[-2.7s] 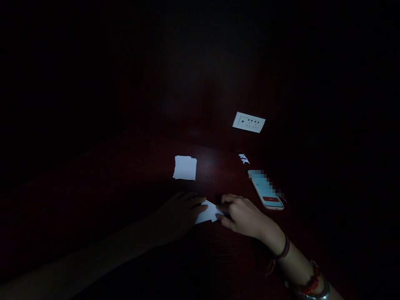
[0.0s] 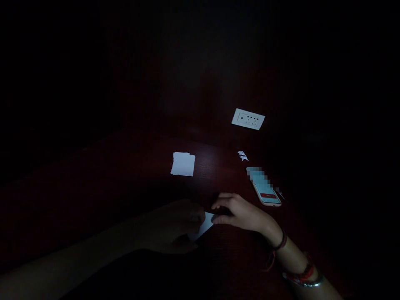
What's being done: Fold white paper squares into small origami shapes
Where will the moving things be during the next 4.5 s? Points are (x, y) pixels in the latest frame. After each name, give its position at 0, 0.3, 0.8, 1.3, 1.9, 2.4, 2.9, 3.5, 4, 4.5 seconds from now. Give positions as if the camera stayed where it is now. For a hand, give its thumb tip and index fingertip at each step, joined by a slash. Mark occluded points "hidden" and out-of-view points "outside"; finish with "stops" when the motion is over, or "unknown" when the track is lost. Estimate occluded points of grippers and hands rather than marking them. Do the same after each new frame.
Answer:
folded white paper sheet: (204, 224) (197, 226) (197, 227) (197, 226) (196, 227) (196, 228) (196, 227) stops
left hand: (196, 244)/(203, 236) (200, 216)/(206, 208) (202, 218)/(203, 215) (202, 216)/(204, 214) (201, 216)/(202, 214) (196, 215)/(204, 216) (194, 218)/(200, 220) (192, 217)/(204, 217) (193, 217)/(206, 217) (199, 214)/(202, 214)
right hand: (215, 221)/(211, 211) (216, 219)/(214, 214) (215, 221)/(211, 216) (215, 220)/(208, 215) (213, 215)/(207, 216) (214, 219)/(211, 223) (219, 223)/(214, 222) (221, 225)/(217, 223) (212, 215)/(211, 212) (215, 211)/(213, 213)

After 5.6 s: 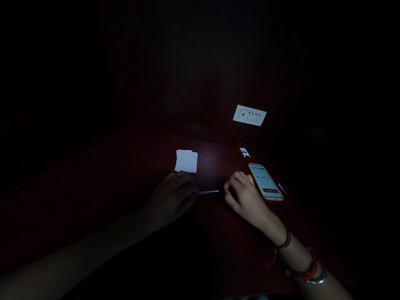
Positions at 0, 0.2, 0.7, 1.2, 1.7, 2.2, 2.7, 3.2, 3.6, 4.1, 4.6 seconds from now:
folded white paper sheet: (205, 193) (205, 194) (206, 200) (204, 193) (205, 198) (205, 198) (206, 193) (206, 200) (210, 202) stops
left hand: (197, 193)/(200, 194) (196, 193)/(199, 195) (203, 197)/(205, 199) (197, 193)/(199, 193) (199, 197)/(202, 198) (200, 199)/(206, 194) (191, 189)/(198, 188) (199, 210)/(206, 205) (201, 211)/(209, 207) stops
right hand: (229, 191)/(227, 192) (230, 187)/(228, 185) (213, 201)/(211, 202) (230, 187)/(227, 187) (216, 198)/(214, 200) (220, 197)/(217, 199) (227, 194)/(226, 199) (219, 200)/(219, 198) (216, 196)/(215, 198) (215, 195)/(216, 199) (218, 194)/(220, 198)

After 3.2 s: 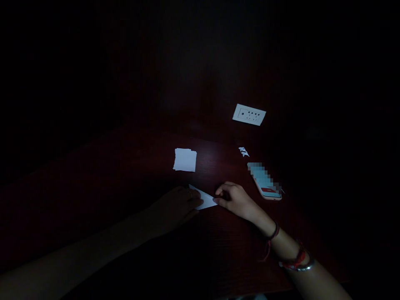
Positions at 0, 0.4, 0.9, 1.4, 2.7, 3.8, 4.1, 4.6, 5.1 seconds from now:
thin white paper strip: hidden hidden hidden hidden (216, 195) (219, 194) (219, 195) (217, 197) (238, 180)
left hand: (197, 210)/(204, 205) (199, 211)/(207, 207) (201, 211)/(212, 206) (199, 212)/(210, 205) (197, 212)/(209, 205) (197, 212)/(208, 205) (196, 212)/(208, 205) (196, 212)/(208, 205) (196, 212)/(209, 202)
right hand: (217, 200)/(217, 198) (214, 196)/(213, 197) (213, 195)/(214, 198) (216, 194)/(218, 197) (219, 201)/(220, 204) (223, 203)/(223, 205) (224, 203)/(224, 205) (224, 205)/(224, 206) (243, 187)/(243, 190)

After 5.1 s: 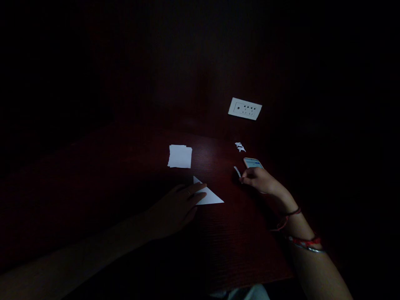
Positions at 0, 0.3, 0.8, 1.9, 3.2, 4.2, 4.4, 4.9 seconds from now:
folded white paper sheet: (206, 194) (211, 190) (208, 180) (199, 195) (199, 205) (203, 200) (193, 190) (184, 179)
thin white paper strip: (238, 172) (278, 180) (288, 177) (286, 182) stops
left hand: (196, 207)/(209, 196) (201, 204)/(216, 193) (277, 177)/(280, 172) (190, 204)/(198, 194) (198, 192)/(200, 196) (197, 186)/(200, 190) (188, 174)/(188, 181) (176, 165)/(176, 173)
right hand: (242, 180)/(242, 183) (267, 172)/(267, 174) (290, 183)/(292, 183) (210, 204)/(203, 194) (211, 192)/(207, 195) (209, 193)/(208, 194) (213, 192)/(212, 194) (221, 184)/(223, 186)

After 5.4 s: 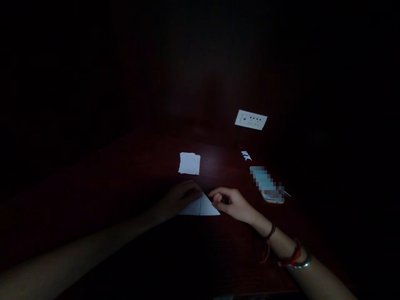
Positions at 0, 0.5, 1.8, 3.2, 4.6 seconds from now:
folded white paper sheet: (201, 207) (204, 215) (219, 196) (214, 208) (212, 210)
left hand: (201, 193)/(202, 196) (204, 199)/(206, 201) (185, 185)/(186, 187) (200, 217)/(209, 214) (198, 216)/(208, 214)
right hand: (214, 203)/(208, 197) (215, 201)/(215, 203) (227, 188)/(228, 191) (220, 197)/(217, 191) (223, 212)/(217, 215)

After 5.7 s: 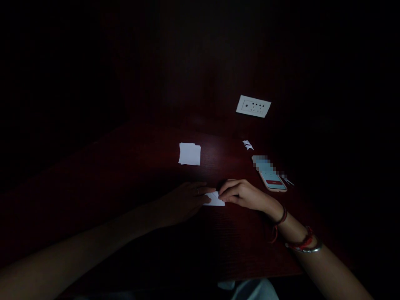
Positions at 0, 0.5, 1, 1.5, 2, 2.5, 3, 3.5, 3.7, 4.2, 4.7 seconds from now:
folded white paper sheet: (214, 199) (215, 200) (216, 199) (216, 199) (217, 199) (214, 195) (217, 190) (213, 198) (202, 181) (205, 187) (217, 203)
left hand: (200, 206)/(212, 202) (202, 205)/(212, 202) (202, 205)/(213, 202) (203, 205)/(212, 202) (205, 206)/(213, 204) (207, 192)/(216, 183) (208, 187)/(213, 189) (207, 192)/(211, 196) (195, 176)/(197, 181) (203, 179)/(201, 183) (205, 197)/(216, 194)
right hand: (225, 201)/(218, 203) (224, 200)/(216, 196) (226, 199)/(217, 195) (228, 202)/(222, 199) (225, 193)/(221, 188) (223, 189)/(220, 190) (218, 189)/(215, 189) (223, 197)/(221, 198) (235, 186)/(234, 187) (217, 187)/(215, 184) (219, 190)/(216, 188)

